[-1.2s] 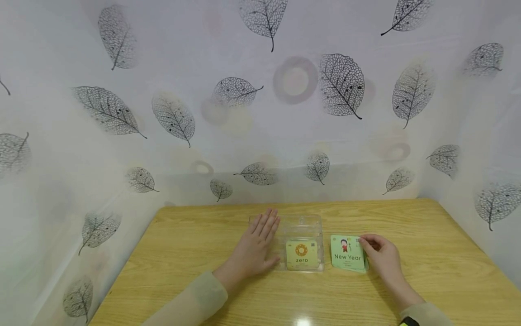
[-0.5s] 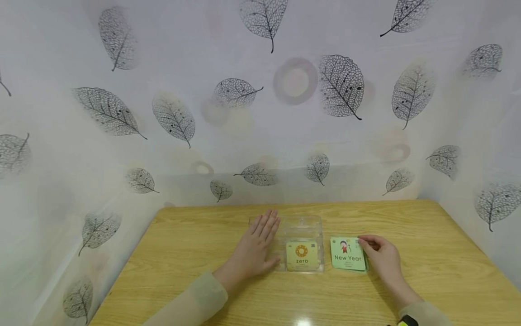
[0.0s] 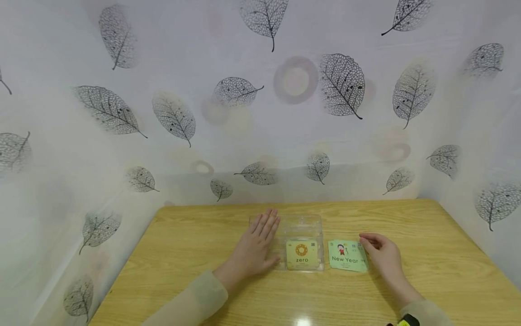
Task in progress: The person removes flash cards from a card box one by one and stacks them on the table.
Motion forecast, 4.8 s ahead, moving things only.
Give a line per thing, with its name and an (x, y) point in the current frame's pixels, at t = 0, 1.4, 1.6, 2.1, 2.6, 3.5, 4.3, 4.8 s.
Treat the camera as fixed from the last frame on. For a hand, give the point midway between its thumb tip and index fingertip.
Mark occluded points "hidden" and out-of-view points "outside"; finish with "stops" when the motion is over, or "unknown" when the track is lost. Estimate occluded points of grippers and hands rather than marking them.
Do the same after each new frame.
right hand: (362, 238) (354, 239) (352, 239) (348, 240) (343, 241) (333, 242) (326, 245) (324, 246)

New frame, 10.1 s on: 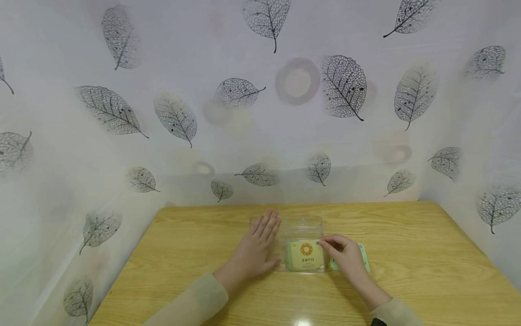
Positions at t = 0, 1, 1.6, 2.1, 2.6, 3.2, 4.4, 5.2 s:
yellow "zero" flash card: (307, 254) (308, 252) (309, 250) (312, 249) (316, 249) (319, 250) (329, 248) (336, 248)
right hand: (320, 242) (320, 240) (322, 238) (324, 236) (329, 236) (332, 236) (342, 235) (349, 234)

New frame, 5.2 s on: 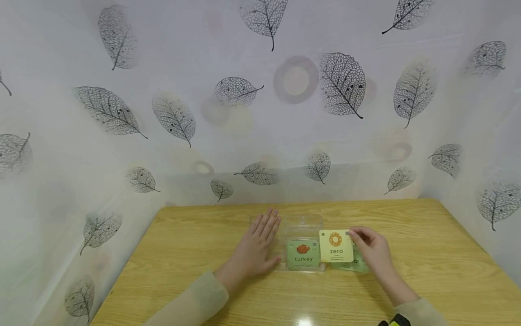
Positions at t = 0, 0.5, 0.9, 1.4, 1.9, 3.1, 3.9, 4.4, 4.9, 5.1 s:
yellow "zero" flash card: (336, 246) (341, 246) (344, 245) (346, 247) (346, 250) (347, 252) (347, 255) (343, 257) stops
right hand: (349, 233) (354, 232) (357, 233) (360, 234) (360, 237) (361, 239) (362, 239) (362, 237) stops

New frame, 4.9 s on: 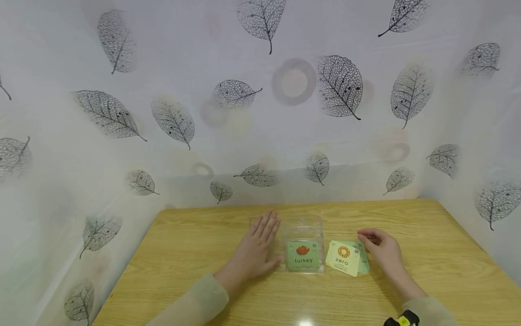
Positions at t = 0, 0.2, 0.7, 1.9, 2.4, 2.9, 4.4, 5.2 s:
right hand: (360, 236) (359, 236) (357, 235) (348, 235) (345, 236) (340, 236) (326, 242) (320, 243)

